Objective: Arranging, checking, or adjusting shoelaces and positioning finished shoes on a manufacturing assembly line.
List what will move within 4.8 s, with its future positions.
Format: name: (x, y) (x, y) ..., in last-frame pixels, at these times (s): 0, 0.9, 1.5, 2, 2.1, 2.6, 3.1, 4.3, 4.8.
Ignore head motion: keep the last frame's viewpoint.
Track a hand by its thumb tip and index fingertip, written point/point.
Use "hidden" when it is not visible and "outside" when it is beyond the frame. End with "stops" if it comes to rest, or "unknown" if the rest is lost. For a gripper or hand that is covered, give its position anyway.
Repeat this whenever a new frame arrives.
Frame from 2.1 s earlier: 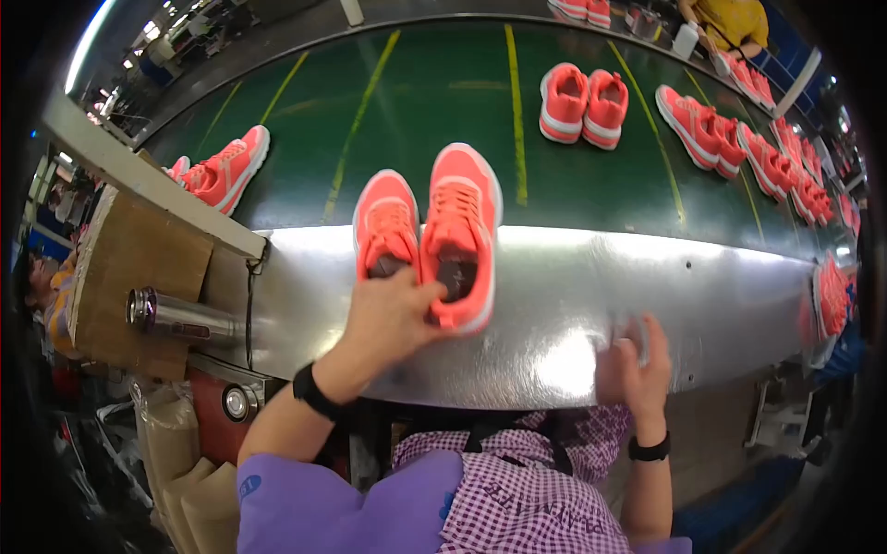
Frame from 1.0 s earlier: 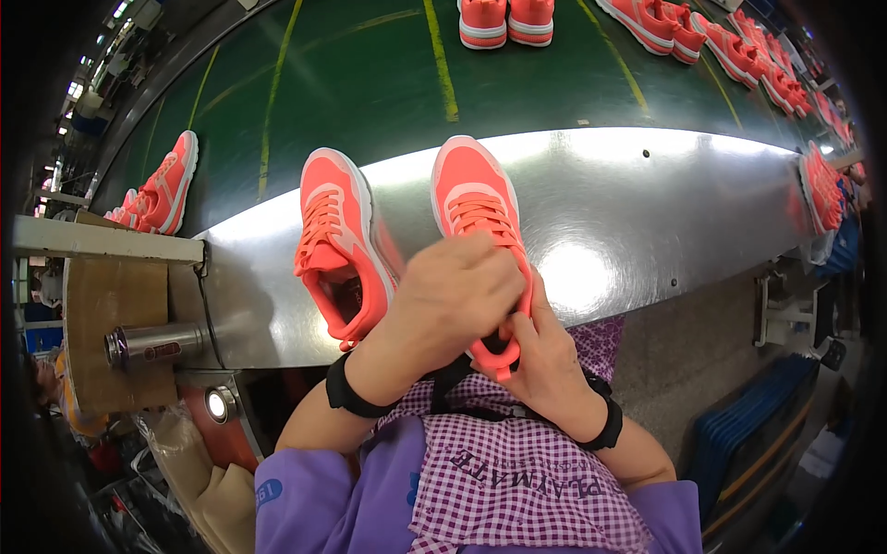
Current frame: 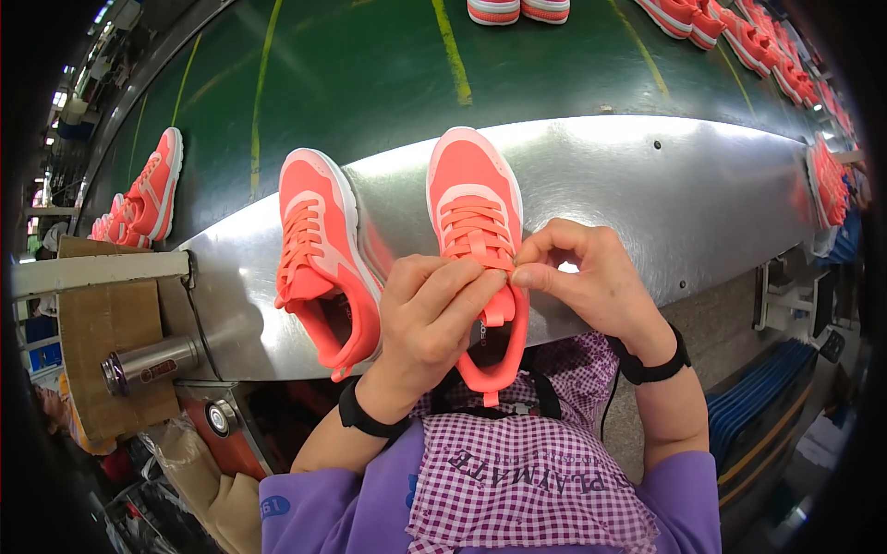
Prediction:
coral sneaker, left foot: (326, 260) (326, 260) (352, 284) (352, 268) (355, 268) (364, 286) stops
coral sneaker, right foot: (478, 256) (484, 242) (540, 198) stops
left hand: (471, 297)/(492, 270) (512, 321)/(525, 286) (421, 382)/(400, 364) (378, 341)/(386, 316) (384, 342)/(387, 321) (373, 315)/(328, 271) (376, 317)/(329, 274) (325, 307)/(328, 316) (324, 341)/(298, 300)
right hand: (516, 268)/(519, 264) (491, 377)/(517, 336) (436, 397)/(411, 343) (407, 372)/(419, 350) (411, 388)/(414, 359) (390, 296)/(391, 277) (378, 292)/(394, 296) (405, 330)/(395, 244) (393, 331)/(394, 258)

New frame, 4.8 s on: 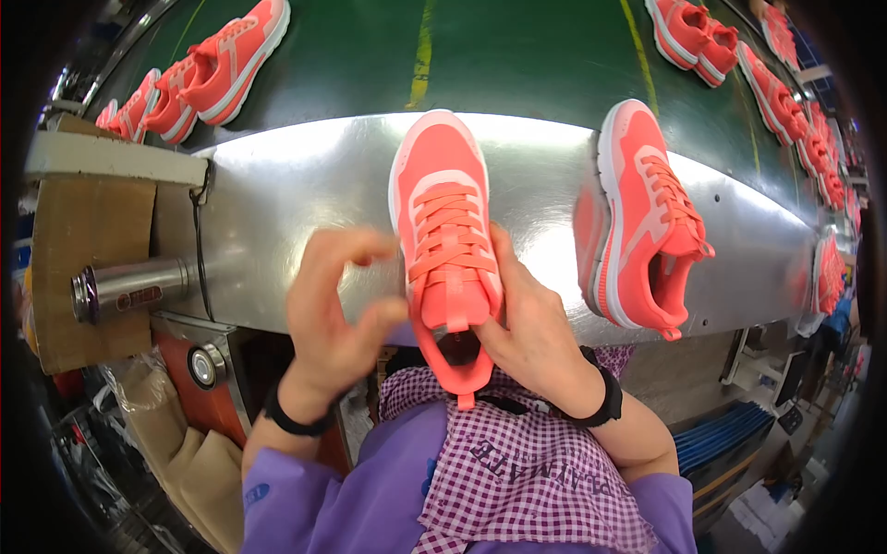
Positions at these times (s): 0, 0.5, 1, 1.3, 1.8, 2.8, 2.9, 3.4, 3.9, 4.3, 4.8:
coral sneaker, left foot: (448, 252) (487, 211) (575, 129) outside stops
coral sneaker, right foot: (649, 222) (649, 222) (659, 188) (614, 20) outside stops
coral sneaker, left foot: (173, 102) (173, 102) (173, 102) (173, 102) (173, 102) (217, 111) (245, 122) (362, 165) (378, 189) stops
coral sneaker, right foot: (237, 61) (237, 61) (237, 61) (237, 61) (237, 61) (299, 58) (340, 85) (485, 162) (548, 279) (552, 284) (558, 280)
left hand: (424, 312)/(390, 251) (519, 335)/(576, 293) (605, 264)/(624, 226) (583, 47)/(592, 19) (446, 37)/outside (291, 89)/(262, 83) (323, 128)/(293, 110) (451, 267)/(424, 210) (531, 329)/(530, 258) (530, 335)/(520, 274) (545, 282)/(534, 291)
right hand: (471, 308)/(492, 230) (683, 329)/(708, 310) (659, 274)/(676, 256) (660, 275)/(672, 257) (666, 274)/(677, 256) (670, 256)/(680, 239) (668, 254)/(679, 238) (469, 277)/(496, 223) (520, 392)/(546, 361) (548, 363)/(603, 277) (557, 318)/(592, 259)

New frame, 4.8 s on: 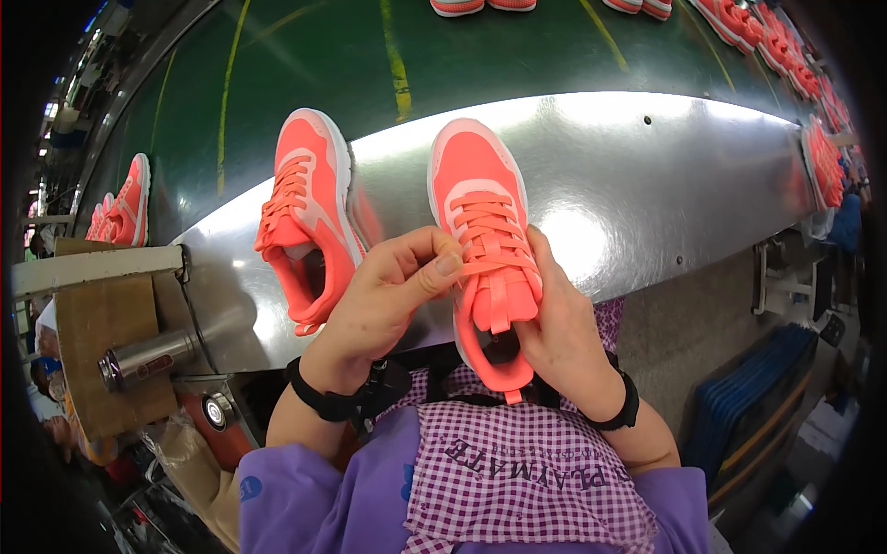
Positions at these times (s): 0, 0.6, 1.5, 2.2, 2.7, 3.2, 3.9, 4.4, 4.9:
coral sneaker, left foot: (309, 222) (309, 222) (309, 222) (309, 222) (327, 234) (353, 254) (370, 292) stops
coral sneaker, right foot: (486, 253) (490, 248) (497, 249) (500, 233) (530, 184) stops
left hand: (459, 257)/(460, 269) (477, 314)/(506, 297) (487, 292)/(471, 234) (518, 313)/(529, 292) (383, 331)/(366, 309) (378, 302)/(358, 280) (393, 323)/(327, 270) (395, 322)/(329, 271) (397, 325)/(330, 278)
right hand: (512, 292)/(528, 223) (504, 303)/(532, 229) (536, 236)/(531, 247) (531, 305)/(540, 226) (567, 248)/(575, 181) (419, 360)/(405, 310) (426, 352)/(412, 323) (391, 316)/(399, 301) (402, 267)/(406, 259)

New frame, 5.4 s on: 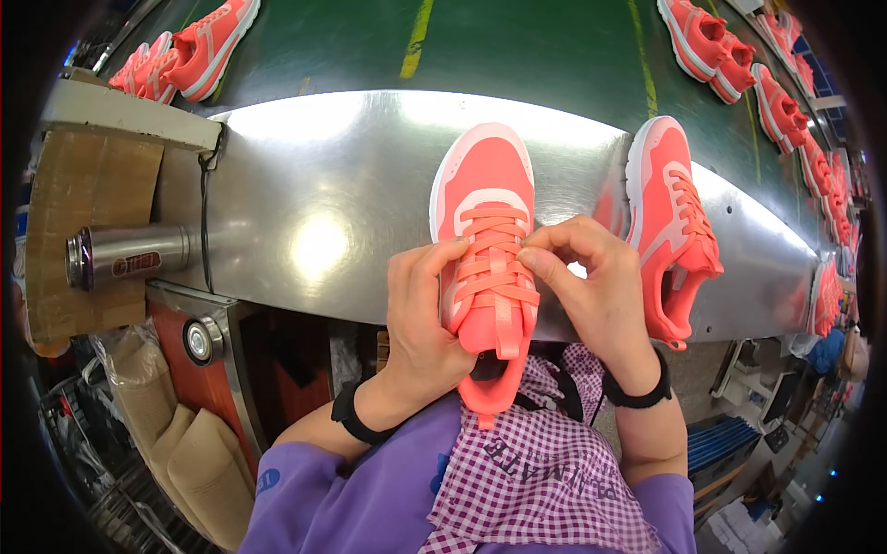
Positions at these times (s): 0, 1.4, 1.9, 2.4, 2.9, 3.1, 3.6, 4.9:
coral sneaker, left foot: (488, 267) (490, 269) (490, 263) (486, 261) (492, 265) (495, 252) (613, 204) (617, 1)
coral sneaker, right foot: (671, 229) (671, 229) (671, 229) (671, 229) (671, 229) (673, 231) (653, 227) (670, 30)
left hand: (506, 309)/(465, 240) (480, 329)/(459, 243) (470, 250)/(456, 235) (461, 235)/(451, 256) (470, 347)/(438, 313) (525, 414)/(539, 363) (605, 344)/(642, 300) (329, 31)/outside
right hand: (532, 254)/(534, 242) (522, 342)/(536, 273) (490, 331)/(533, 239) (479, 326)/(537, 233) (527, 344)/(554, 268) (667, 337)/(686, 317) (699, 287)/(709, 274) (701, 279)/(708, 267)

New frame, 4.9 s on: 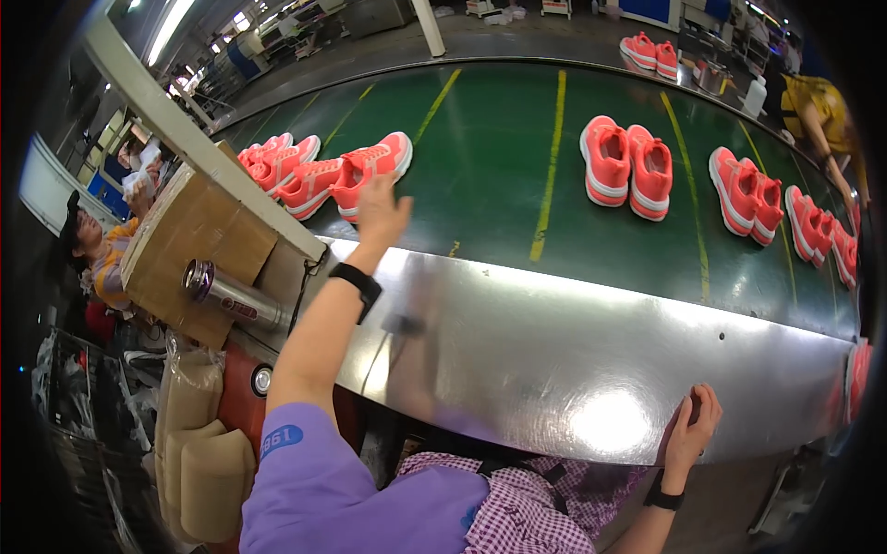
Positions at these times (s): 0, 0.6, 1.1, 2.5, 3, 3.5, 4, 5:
coral sneaker, left foot: (313, 186) (319, 179) (347, 178) (442, 314) stops
coral sneaker, right foot: (373, 170) (373, 170) (384, 171) (525, 350) (543, 379) stops
left hand: (408, 201)/(399, 174) (326, 197)/(323, 193) (360, 203)/(363, 185) (484, 415)/(483, 391) (522, 428)/(548, 416) (521, 418)/(526, 365) (518, 417)/(524, 360) (530, 427)/(521, 359)
right hand: (691, 403)/(699, 390) (695, 405)/(701, 395) (685, 403)/(693, 394) (495, 424)/(522, 408) (502, 455)/(529, 447) (559, 450)/(565, 423) (573, 387)/(578, 379) (592, 405)/(601, 394)

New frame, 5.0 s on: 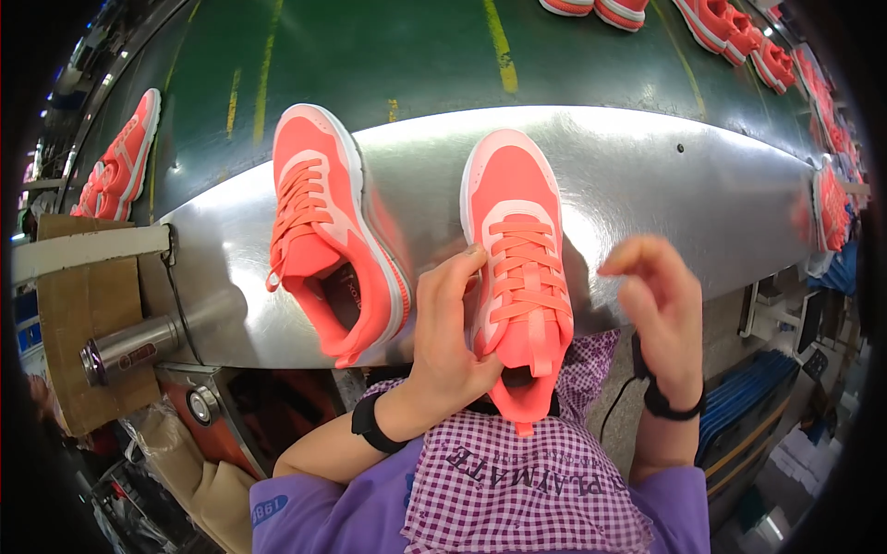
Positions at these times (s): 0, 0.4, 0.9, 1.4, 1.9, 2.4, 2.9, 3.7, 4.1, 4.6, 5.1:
coral sneaker, left foot: (333, 235) (333, 235) (360, 268) (348, 249) (368, 301) (359, 305) (357, 305) (366, 297) (368, 297) (362, 298) (373, 299)
coral sneaker, right foot: (518, 274) (523, 273) (543, 201) stops
left hand: (523, 332)/(478, 250) (499, 383)/(478, 343) (451, 369)/(427, 346) (399, 322)/(400, 304) (391, 326)/(339, 269) (404, 331)/(348, 276) (405, 336)/(328, 279) (335, 288)/(349, 299) (299, 264)/(314, 265) (416, 340)/(332, 262) (423, 345)/(346, 266)
right hand: (605, 290)/(610, 267) (499, 433)/(535, 359) (543, 353)/(582, 313) (408, 352)/(434, 332) (444, 377)/(436, 346) (408, 316)/(417, 320) (416, 373)/(407, 278) (415, 347)/(426, 262) (422, 347)/(425, 256) (402, 278)/(407, 260) (407, 256)/(411, 263)

